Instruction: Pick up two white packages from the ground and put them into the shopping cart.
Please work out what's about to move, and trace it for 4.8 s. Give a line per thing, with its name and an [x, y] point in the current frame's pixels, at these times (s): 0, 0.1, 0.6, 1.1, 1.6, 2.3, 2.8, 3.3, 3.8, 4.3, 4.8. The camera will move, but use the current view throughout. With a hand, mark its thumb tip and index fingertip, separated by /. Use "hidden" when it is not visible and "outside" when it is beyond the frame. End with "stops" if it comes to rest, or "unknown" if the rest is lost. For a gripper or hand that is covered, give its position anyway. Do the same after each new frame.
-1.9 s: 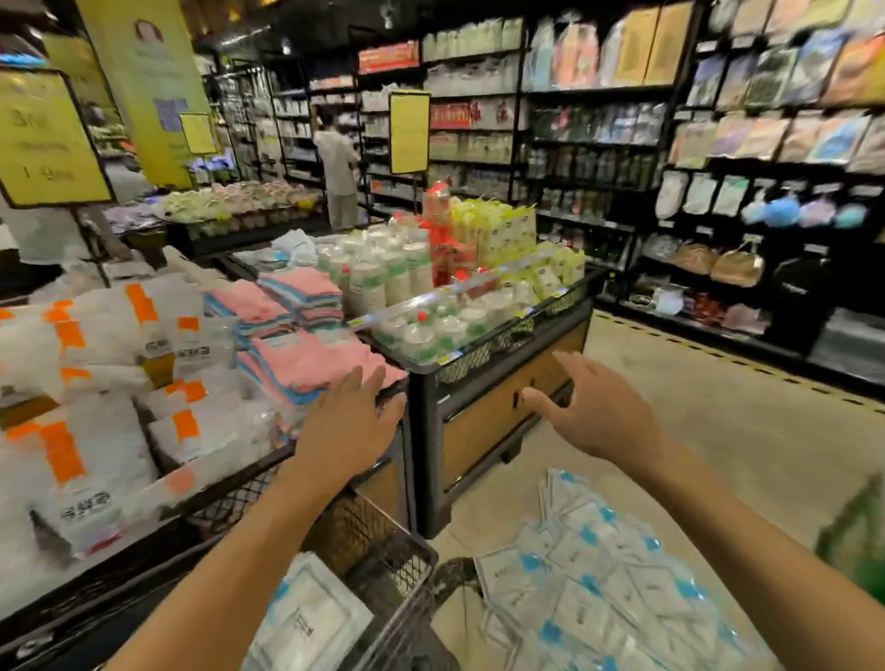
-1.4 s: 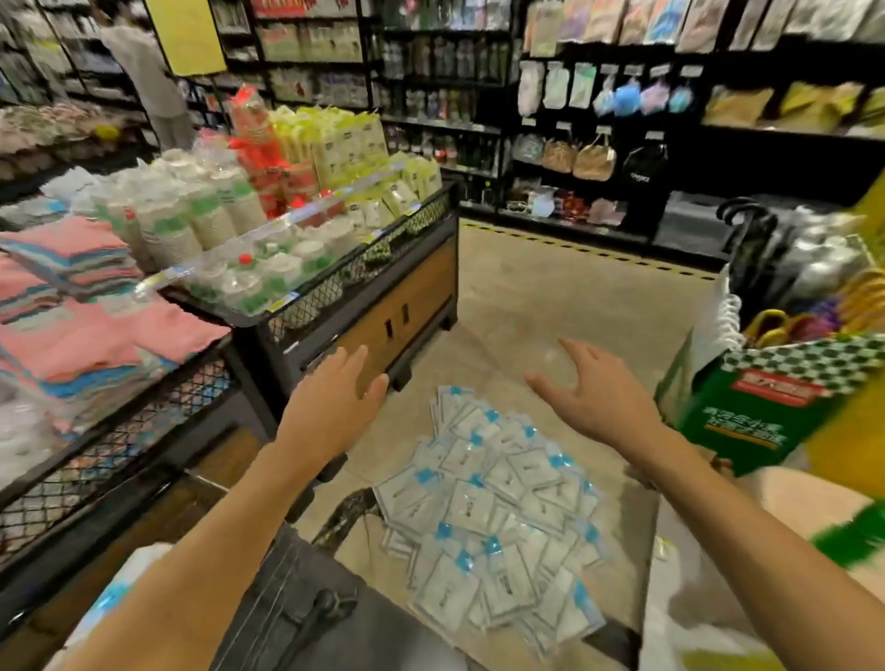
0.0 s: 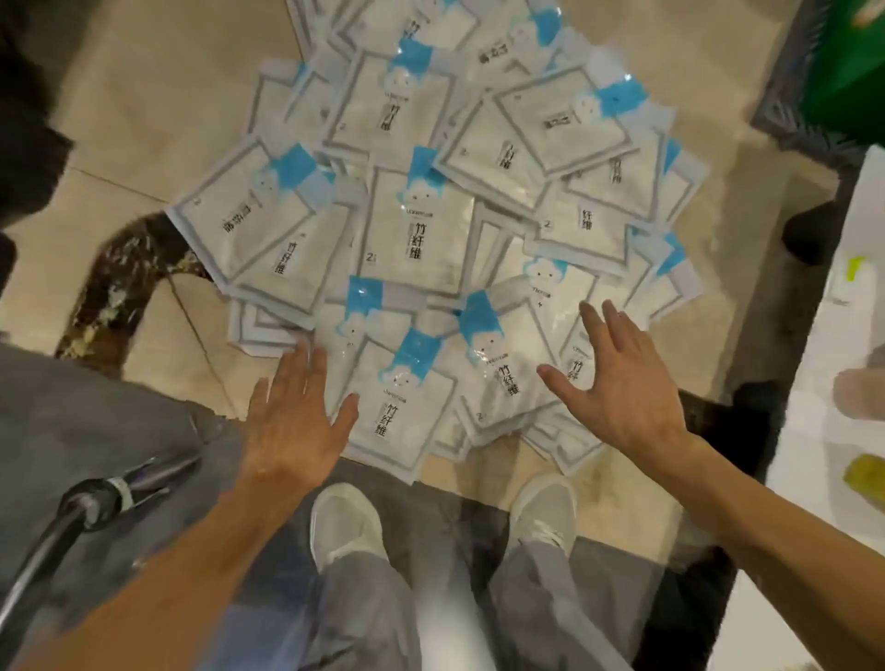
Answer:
white package with blue tab: [394, 405] [394, 405] [395, 403] [369, 378] hidden hidden hidden hidden hidden hidden outside
white package with blue tab: [503, 362] [503, 362] [506, 354] [542, 359] outside hidden hidden hidden hidden hidden hidden
left hand: [351, 388]/[314, 340] [363, 391]/[322, 351] [381, 402]/[345, 386] [354, 402]/[341, 365] unknown
right hand: [541, 362]/[590, 297] [516, 363]/[564, 303] [496, 360]/[550, 321] [564, 352]/[567, 327] unknown

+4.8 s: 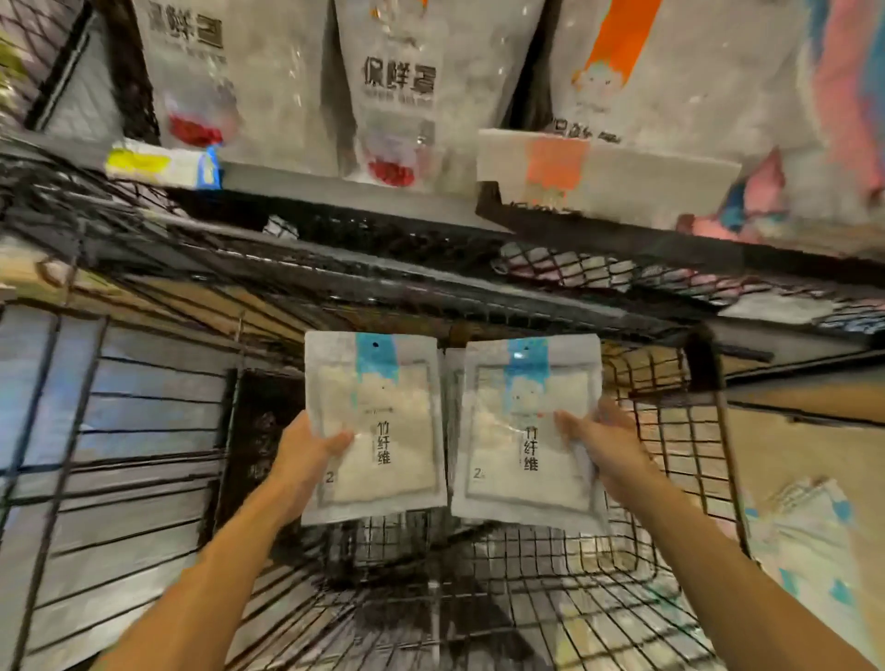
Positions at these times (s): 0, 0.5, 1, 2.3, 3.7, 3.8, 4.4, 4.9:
white package with blue tab: [375, 426] [389, 426] [388, 422] outside stops
white package with blue tab: [530, 432] [510, 424] [507, 422] [494, 424] stops
left hand: [352, 436]/[346, 416] [377, 421]/[339, 408] [369, 417]/[348, 386] unknown
right hand: [555, 418]/[569, 411] [517, 415]/[530, 401] [517, 410]/[554, 383] unknown

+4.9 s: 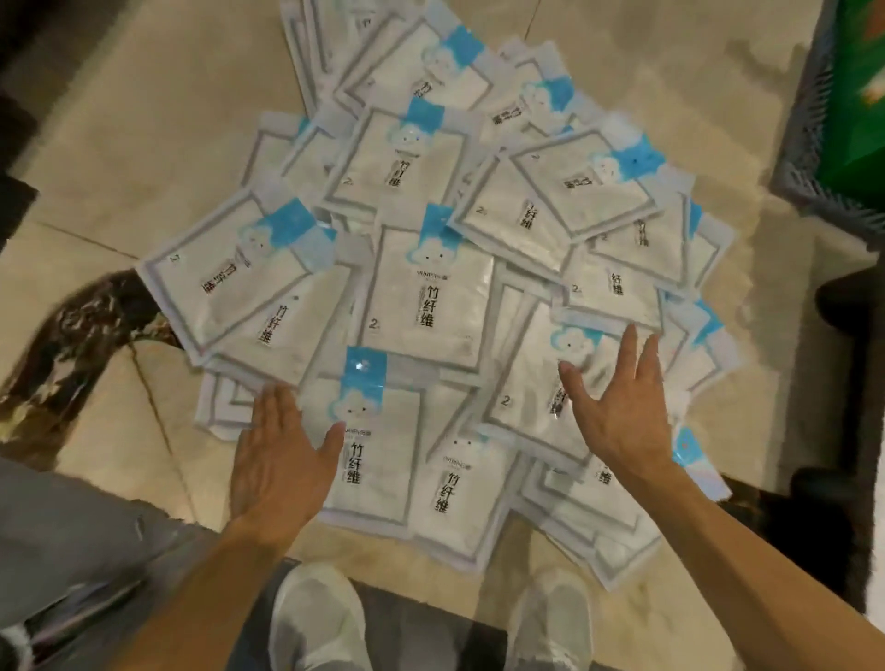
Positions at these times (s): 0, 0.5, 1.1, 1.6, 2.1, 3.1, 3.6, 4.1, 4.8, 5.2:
white package with blue tab: [557, 383] [562, 384] [598, 412] hidden hidden hidden hidden hidden hidden hidden
left hand: [337, 419]/[272, 380] [348, 439]/[290, 425] [337, 451]/[330, 425] unknown
right hand: [565, 363]/[635, 328] [556, 374]/[612, 377] [628, 425]/[637, 395] unknown

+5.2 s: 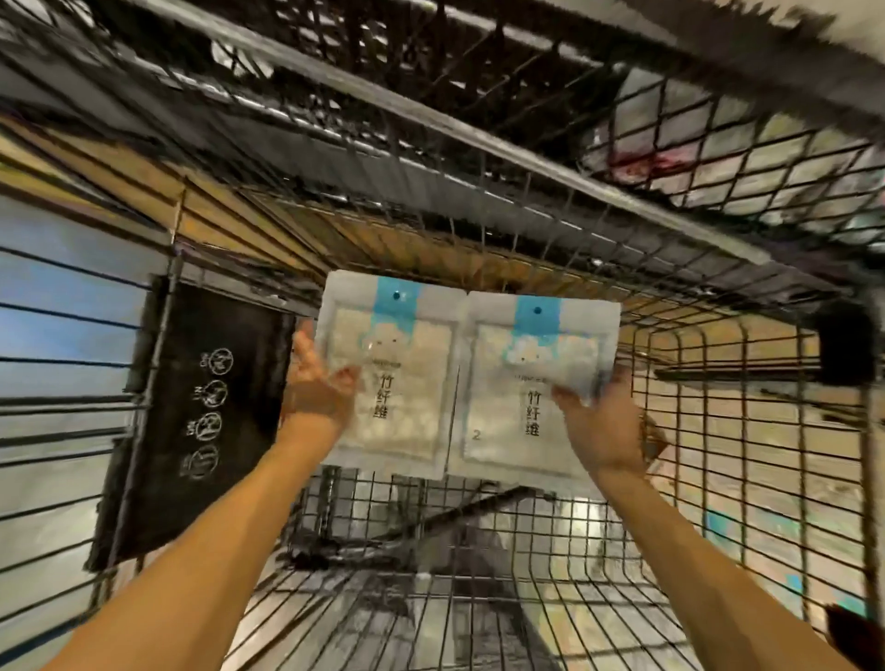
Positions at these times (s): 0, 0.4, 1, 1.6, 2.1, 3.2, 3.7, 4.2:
white package with blue tab: [389, 375] [386, 376] [387, 412] stops
left hand: [353, 367]/[306, 329] [353, 364]/[338, 322] [420, 308]/[364, 224] unknown
right hand: [555, 392]/[583, 368] [547, 391]/[605, 363] [709, 311]/[759, 227] unknown

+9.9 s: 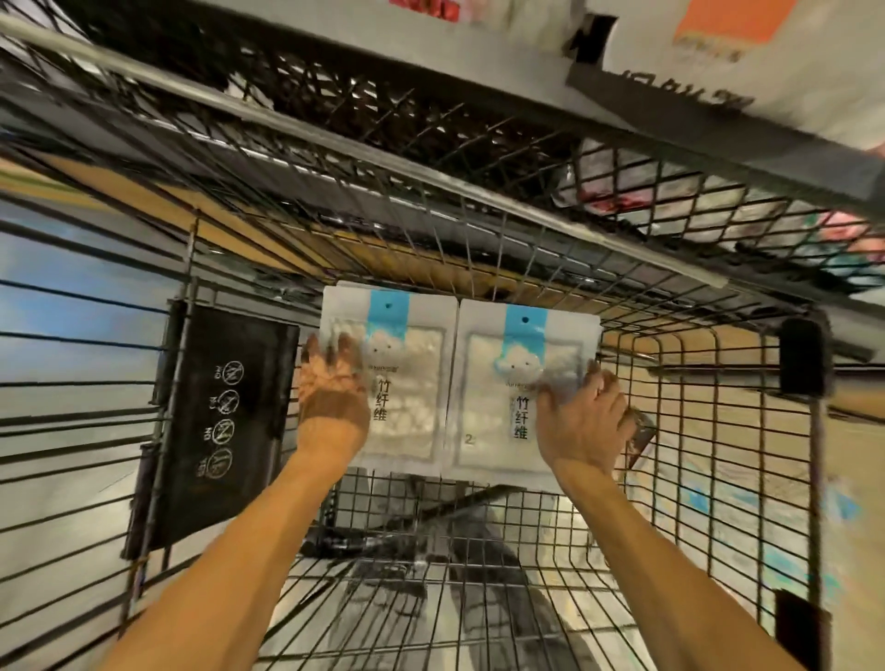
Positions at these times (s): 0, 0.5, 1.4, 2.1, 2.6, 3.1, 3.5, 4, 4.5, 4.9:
white package with blue tab: hidden hidden hidden [676, 481] [676, 481] [676, 481] [676, 481] [676, 481] [664, 482] [738, 520]
white package with blue tab: hidden hidden hidden [657, 517] [657, 517] [657, 517] [657, 517] [657, 517] [679, 536] [754, 608]
left hand: [349, 372]/[337, 332] [379, 362]/[335, 299] unknown
right hand: [538, 383]/[594, 374] [646, 369]/[690, 309] unknown

